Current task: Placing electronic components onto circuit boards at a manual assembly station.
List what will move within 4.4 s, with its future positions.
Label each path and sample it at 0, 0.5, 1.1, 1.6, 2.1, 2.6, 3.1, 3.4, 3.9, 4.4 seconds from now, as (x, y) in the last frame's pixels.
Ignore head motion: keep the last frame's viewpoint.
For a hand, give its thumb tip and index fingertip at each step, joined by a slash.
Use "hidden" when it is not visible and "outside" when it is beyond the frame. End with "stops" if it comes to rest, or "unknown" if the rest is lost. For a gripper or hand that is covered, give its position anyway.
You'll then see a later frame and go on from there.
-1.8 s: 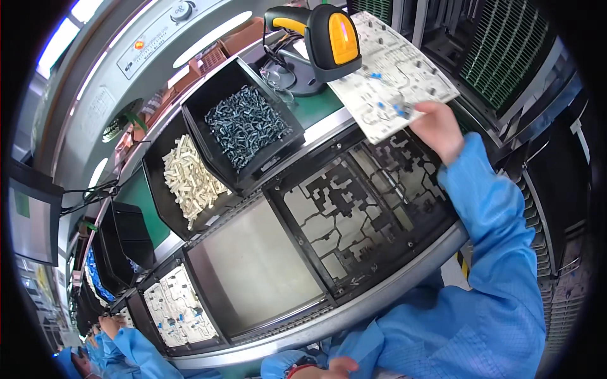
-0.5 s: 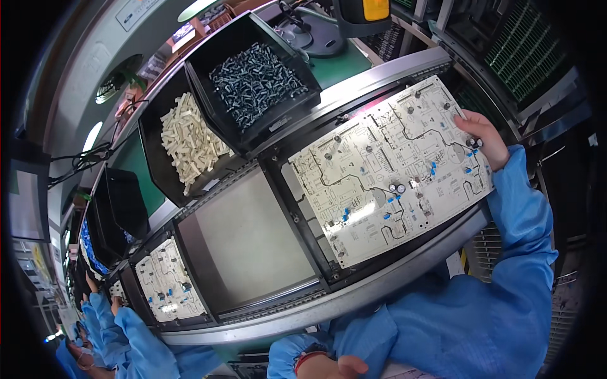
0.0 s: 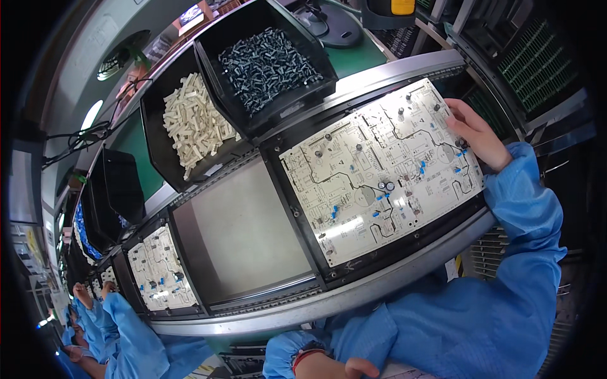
white circuit board panel: (381, 172) (362, 202) stops
stack of black carrier trays: hidden (296, 376) (296, 376) (296, 376) (296, 376) outside outside outside outside outside
right hand: (448, 118)/(434, 108) (402, 196)/(375, 146) (334, 372)/(301, 367) (316, 362)/(277, 371) (289, 366)/(259, 376) outside outside outside outside outside

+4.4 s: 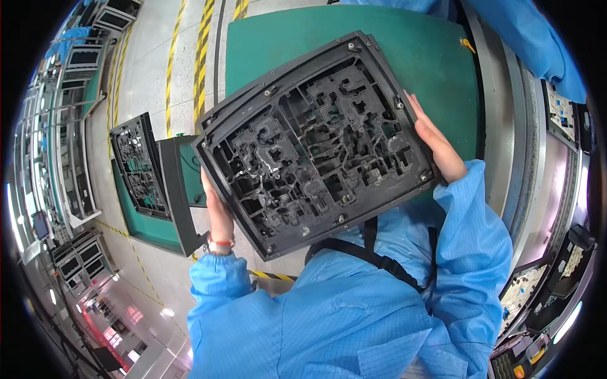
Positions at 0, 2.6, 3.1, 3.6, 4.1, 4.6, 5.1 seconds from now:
white circuit board panel: (520, 292) (520, 292) (520, 292) (520, 292) (520, 292) (527, 286) (529, 283)
black carrier tray: (315, 150) (483, 188) (473, 176) (493, 208) hidden hidden hidden
stack of black carrier trays: (315, 144) (507, 260) stops
assembled circuit board with green module: hidden hidden hidden hidden (538, 346) (515, 340) (532, 323)
left hand: (204, 187)/(206, 164) (457, 228)/(506, 228) (447, 226)/(493, 198) (478, 244)/(525, 222) (537, 249)/(556, 236) (550, 248)/(550, 229) (549, 245)/(551, 229)

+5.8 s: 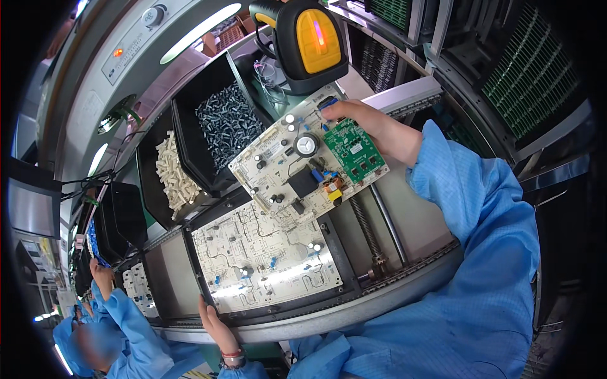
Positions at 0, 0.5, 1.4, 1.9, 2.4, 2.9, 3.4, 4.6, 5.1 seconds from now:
white circuit board panel: (266, 256) (284, 266) (324, 242) stops
black carrier tray: (268, 259) (287, 270) (324, 246) stops
assembled circuit board with green module: (308, 157) (205, 173) hidden hidden hidden hidden hidden hidden hidden
left hand: (207, 308)/(201, 296) (227, 323)/(215, 309) (221, 345)/(200, 326) (220, 370)/(204, 353) outside outside (278, 321)/(288, 306) (266, 305)/(274, 291) (249, 253)/(260, 236)
right hand: (320, 112)/(315, 122) (260, 63)/(242, 51) unknown

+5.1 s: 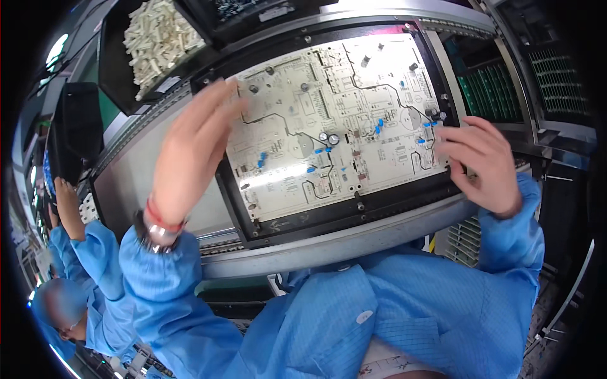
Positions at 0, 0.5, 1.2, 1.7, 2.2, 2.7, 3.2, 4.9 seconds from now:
left hand: (223, 137)/(244, 108) (216, 107)/(228, 83) (365, 90)/(381, 56) (360, 89)/(365, 57) (176, 38)/(177, 26) (186, 42)/(184, 30) (154, 76)/(158, 66) (288, 134)/(291, 99)
right hand: (461, 159)/(445, 146) (308, 48)/(297, 41) (405, 34)/(406, 27) (385, 33)/(388, 29) outside outside (283, 195)/(273, 188) unknown

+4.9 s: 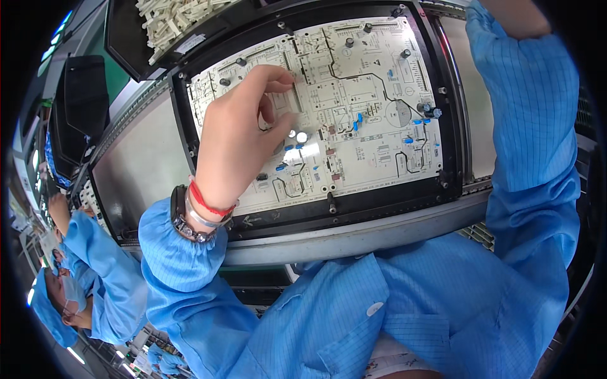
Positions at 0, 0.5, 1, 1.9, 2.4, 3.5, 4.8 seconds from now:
small white connector: (296, 95) (268, 108) (273, 105) (280, 102) (280, 102) (280, 102) hidden
small white connector: hidden hidden hidden hidden (231, 0) hidden (400, 76)
small dark component: hidden hidden hidden hidden (405, 62) (380, 158) hidden
left hand: (284, 119)/(287, 82) (314, 98)/(332, 61) (281, 107)/(299, 69) outside (210, 12)/outside (45, 289)/(52, 262) (395, 94)/(402, 61)

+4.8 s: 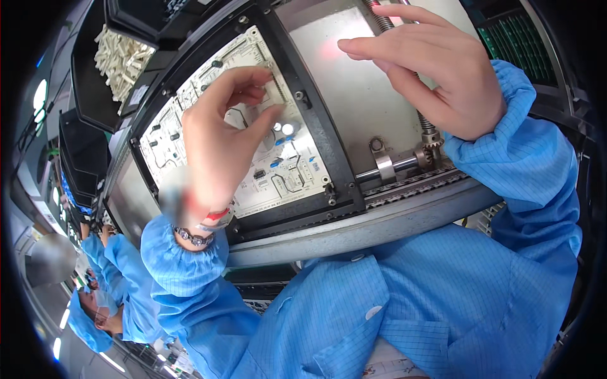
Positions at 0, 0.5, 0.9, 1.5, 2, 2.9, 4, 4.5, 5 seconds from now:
black carrier tray: (273, 312) (273, 312) (273, 312) (277, 314) (232, 336) (329, 119) (301, 76) (304, 83) (295, 87)
left hand: (275, 110)/(267, 76) (265, 121)/(265, 105) (175, 304)/(166, 292) (239, 307)/(237, 306) (219, 367)/(195, 361) (229, 175)/(222, 142) (187, 120)/(213, 113) (190, 121)/(215, 118) (189, 125)/(212, 120)
right hand: (389, 62)/(384, 63) (367, 67)/(334, 60) (322, 146)/(354, 145) (230, 96)/(258, 86) (294, 330)/(259, 305) (452, 51)/(426, 63) outside outside outside

